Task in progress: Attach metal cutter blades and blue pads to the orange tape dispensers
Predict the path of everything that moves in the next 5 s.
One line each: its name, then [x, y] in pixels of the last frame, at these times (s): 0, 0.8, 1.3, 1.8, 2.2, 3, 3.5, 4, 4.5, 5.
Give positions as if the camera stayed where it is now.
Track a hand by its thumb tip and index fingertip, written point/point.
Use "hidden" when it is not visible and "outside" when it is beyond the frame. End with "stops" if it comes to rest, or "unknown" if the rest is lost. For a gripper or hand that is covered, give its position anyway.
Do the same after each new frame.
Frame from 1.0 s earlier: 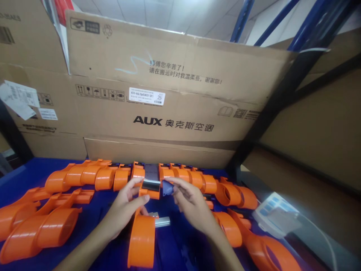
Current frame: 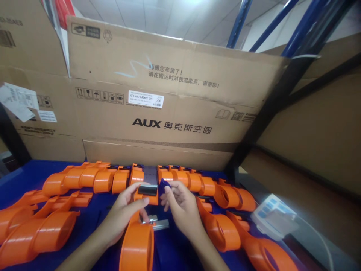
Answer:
orange tape dispenser: [138, 233] [140, 234] [141, 233] [143, 231] [142, 233] [143, 233] [143, 235] [141, 240] [139, 241] [129, 214]
small blue side cap: [164, 187] [169, 195] [168, 186] [163, 190] [159, 194] [155, 199] [157, 195] [155, 205] [153, 201] [129, 175]
left hand: [151, 197]/[150, 184] [151, 196]/[149, 185] [151, 197]/[148, 186] [148, 191]/[147, 184] [149, 193]/[148, 185] [150, 195]/[148, 187] [151, 195]/[146, 178] [158, 208]/[161, 191] [153, 198]/[157, 188] [128, 174]/[144, 180]
right hand: [165, 187]/[165, 188] [170, 195]/[166, 187] [165, 188]/[171, 184] [165, 187]/[159, 196] [158, 194]/[162, 200] [156, 200]/[160, 207] [166, 191]/[161, 183] [158, 196]/[157, 187] [164, 189]/[157, 190] [153, 247]/[153, 238]

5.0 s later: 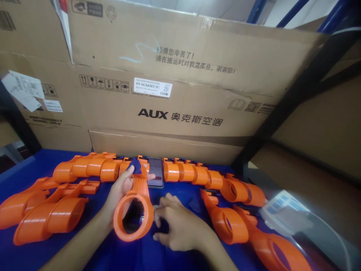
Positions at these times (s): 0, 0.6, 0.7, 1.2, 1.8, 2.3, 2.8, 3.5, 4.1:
orange tape dispenser: [135, 203] [137, 206] [137, 206] [136, 210] [142, 220] [161, 214] [167, 200] [160, 189] [153, 183]
small blue side cap: [135, 166] [137, 168] [137, 168] [139, 171] [147, 180] [149, 184] [150, 188] [146, 196] hidden
blue plastic pad: hidden hidden hidden hidden [174, 195] [174, 185] [171, 184] [171, 187] [163, 191]
left hand: [134, 164]/[150, 172] [135, 167]/[152, 174] [136, 167]/[152, 175] [139, 168]/[152, 169] [150, 180]/[161, 175] [150, 185]/[152, 172] [154, 186]/[149, 168] [151, 193]/[146, 164] [151, 185]/[145, 173]
right hand: [159, 235]/[159, 227] [159, 225]/[167, 224] [159, 224]/[166, 225] [163, 190]/[170, 202] [172, 178]/[169, 186] [179, 177]/[172, 176] [169, 190]/[168, 175] [165, 197]/[169, 172] [162, 199]/[165, 177]

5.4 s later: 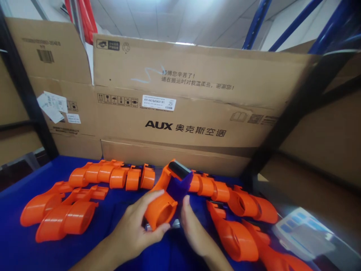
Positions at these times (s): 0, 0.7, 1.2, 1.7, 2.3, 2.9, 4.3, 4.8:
orange tape dispenser: [162, 200] [125, 209] [102, 215] [98, 218] [93, 222] stops
orange tape dispenser: [81, 213] [81, 213] [81, 213] [81, 213] [81, 213] [71, 219] [143, 194] [145, 199]
right hand: [185, 195]/[168, 183] [191, 186]/[167, 189] [193, 187]/[166, 193] [193, 187]/[167, 193] [193, 186]/[167, 193] [192, 186]/[167, 195] [162, 225]/[160, 216] [165, 224]/[161, 217]

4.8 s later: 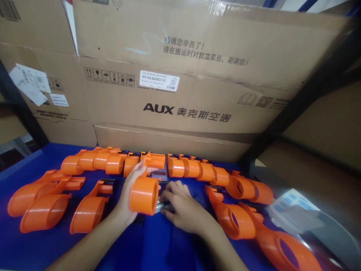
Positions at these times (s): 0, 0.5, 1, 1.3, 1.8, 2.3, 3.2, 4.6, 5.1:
orange tape dispenser: [146, 188] [145, 189] [144, 188] [147, 205] [147, 211] [148, 211] [155, 208] [134, 193] [144, 201]
metal cutter blade: hidden hidden [160, 200] [166, 187] [175, 173] [175, 173] [168, 167] [143, 155] [151, 160]
left hand: [146, 166]/[148, 164] [146, 167]/[145, 163] [146, 167]/[145, 165] [151, 170]/[148, 175] [151, 172]/[154, 166] [154, 173]/[157, 169] [154, 172]/[150, 166] [135, 159]/[134, 161] unknown
right hand: [166, 209]/[162, 203] [154, 213]/[166, 201] [159, 209]/[165, 202] [170, 182]/[169, 189] [179, 173]/[177, 176] [180, 175]/[177, 177] [178, 177]/[174, 170] [143, 215]/[142, 209] [172, 180]/[172, 174]

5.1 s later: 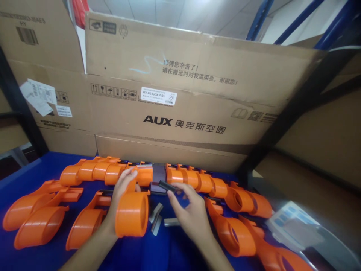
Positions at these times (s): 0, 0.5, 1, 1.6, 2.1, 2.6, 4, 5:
orange tape dispenser: [143, 213] [154, 222] [157, 229] [154, 230] [153, 230] [152, 228] [155, 235] [155, 232]
metal cutter blade: [150, 170] [158, 175] [163, 181] [160, 181] [160, 181] [159, 180] [164, 188] [160, 184]
black plastic strip: [168, 187] [176, 181] [165, 187] [160, 187] [159, 186] [159, 185] [163, 194] [159, 190]
small blue side cap: hidden hidden hidden hidden hidden hidden [178, 185] [171, 199]
right hand: [170, 191]/[171, 185] [181, 186]/[181, 178] [174, 191]/[171, 184] [182, 186]/[176, 183] [181, 217]/[187, 211] [175, 205]/[180, 207] [179, 188]/[179, 185] [173, 198]/[175, 209]

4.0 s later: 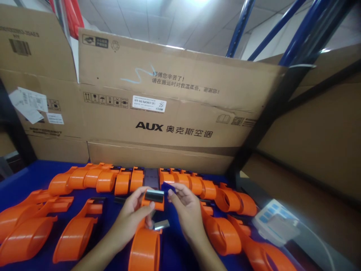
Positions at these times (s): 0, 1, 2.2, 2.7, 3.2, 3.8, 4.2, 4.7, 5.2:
orange tape dispenser: [146, 239] [145, 236] [147, 246] [145, 250] [143, 247] [140, 236] [140, 238] [141, 238] [149, 261]
small blue side cap: [168, 188] [162, 202] [166, 208] [156, 209] [152, 205] [141, 190] [142, 192] [143, 193] [160, 219]
left hand: [155, 201]/[154, 191] [152, 195]/[149, 186] [160, 208]/[157, 185] [161, 212]/[162, 192] [156, 203]/[158, 191] [145, 190]/[150, 186] [147, 191]/[150, 186] [147, 191]/[151, 186] [164, 222]/[168, 208]
right hand: [169, 191]/[169, 188] [163, 201]/[165, 211] [167, 196]/[161, 185] [159, 201]/[160, 197] [172, 190]/[166, 199] [169, 236]/[162, 229] [161, 232]/[154, 234] [162, 231]/[158, 235] [169, 196]/[167, 197]

